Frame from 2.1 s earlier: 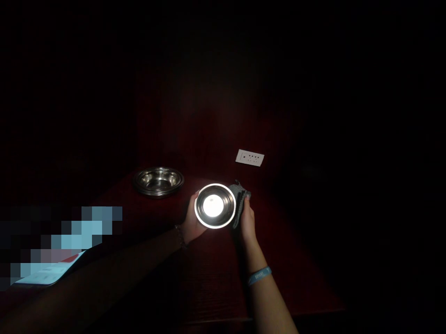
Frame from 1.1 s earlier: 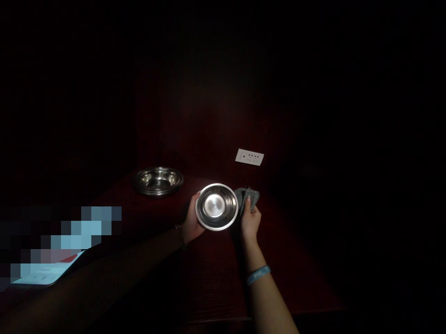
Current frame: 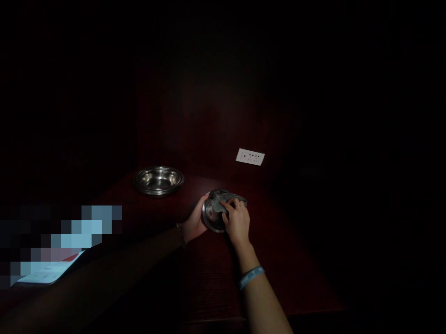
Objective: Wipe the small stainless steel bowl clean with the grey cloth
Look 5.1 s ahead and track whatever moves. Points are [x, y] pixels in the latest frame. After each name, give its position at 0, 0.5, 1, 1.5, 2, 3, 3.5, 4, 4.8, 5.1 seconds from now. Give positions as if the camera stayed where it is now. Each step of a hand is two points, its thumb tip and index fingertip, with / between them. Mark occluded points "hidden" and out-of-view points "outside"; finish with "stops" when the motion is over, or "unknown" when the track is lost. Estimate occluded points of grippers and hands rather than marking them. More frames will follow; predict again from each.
small stainless steel bowl: [217, 212] [218, 210] [219, 210] [217, 210] [217, 211] [209, 200] [221, 203] [213, 196] stops
grey cloth: [224, 200] [215, 209] [219, 203] [227, 213] [242, 196] [222, 206] [238, 193] [225, 204] [234, 196] [224, 199]
left hand: [210, 193]/[220, 195] [210, 193]/[219, 197] [210, 192]/[221, 195] [209, 193]/[219, 196] [209, 193]/[218, 196] [195, 188]/[206, 186] [216, 202]/[217, 199] [208, 197]/[214, 195] stops
right hand: [225, 211]/[221, 201] [214, 216]/[208, 214] [218, 211]/[214, 200] [231, 209]/[225, 214] [245, 200]/[243, 193] [221, 203]/[217, 204] [238, 198]/[238, 196] [220, 203]/[216, 211] [234, 198]/[228, 195] [231, 198]/[227, 190]

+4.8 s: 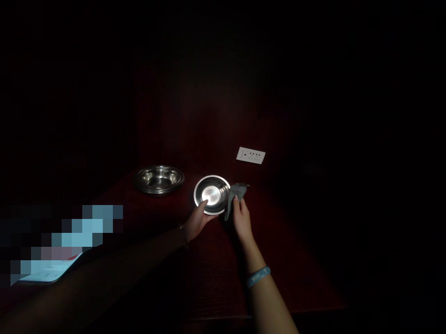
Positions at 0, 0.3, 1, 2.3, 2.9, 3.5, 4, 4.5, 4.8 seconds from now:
small stainless steel bowl: [212, 195] [211, 195] [217, 197] [221, 200] [222, 201] [221, 200] [221, 199] [223, 201] [224, 202]
grey cloth: [236, 195] [225, 198] [231, 205] [233, 206] [230, 212] [231, 210] [229, 211] [231, 210] [232, 209]
left hand: [211, 198]/[215, 194] [211, 199]/[215, 196] [214, 199]/[221, 198] [219, 203]/[223, 203] [220, 203]/[223, 203] [216, 201]/[219, 200] [216, 201]/[217, 199] [221, 208]/[219, 201] [220, 208]/[221, 198]
right hand: [235, 197]/[229, 194] [233, 196]/[229, 188] [237, 198]/[228, 199] [232, 200]/[233, 203] [236, 199]/[240, 193] [230, 200]/[235, 199] [225, 202]/[222, 210] [224, 204]/[222, 206] [226, 204]/[224, 205]

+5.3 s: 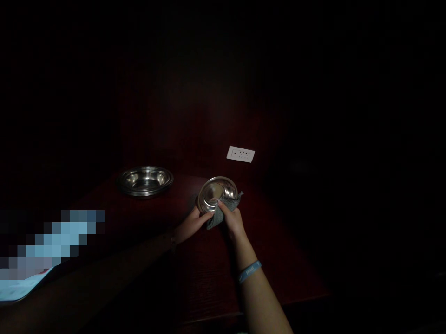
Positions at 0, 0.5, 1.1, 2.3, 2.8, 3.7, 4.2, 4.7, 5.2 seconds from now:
left hand: [214, 210]/[214, 198] [210, 207]/[211, 200] [206, 200]/[205, 198] [208, 205]/[208, 198] [214, 210]/[210, 195] [212, 204]/[212, 195] [212, 207]/[213, 200] stops
right hand: [219, 200]/[216, 200] [218, 202]/[216, 206] [218, 203]/[216, 208] [219, 204]/[218, 210] [220, 202]/[218, 202] [218, 202]/[216, 203] [218, 202]/[216, 206] [220, 202]/[218, 206] unknown

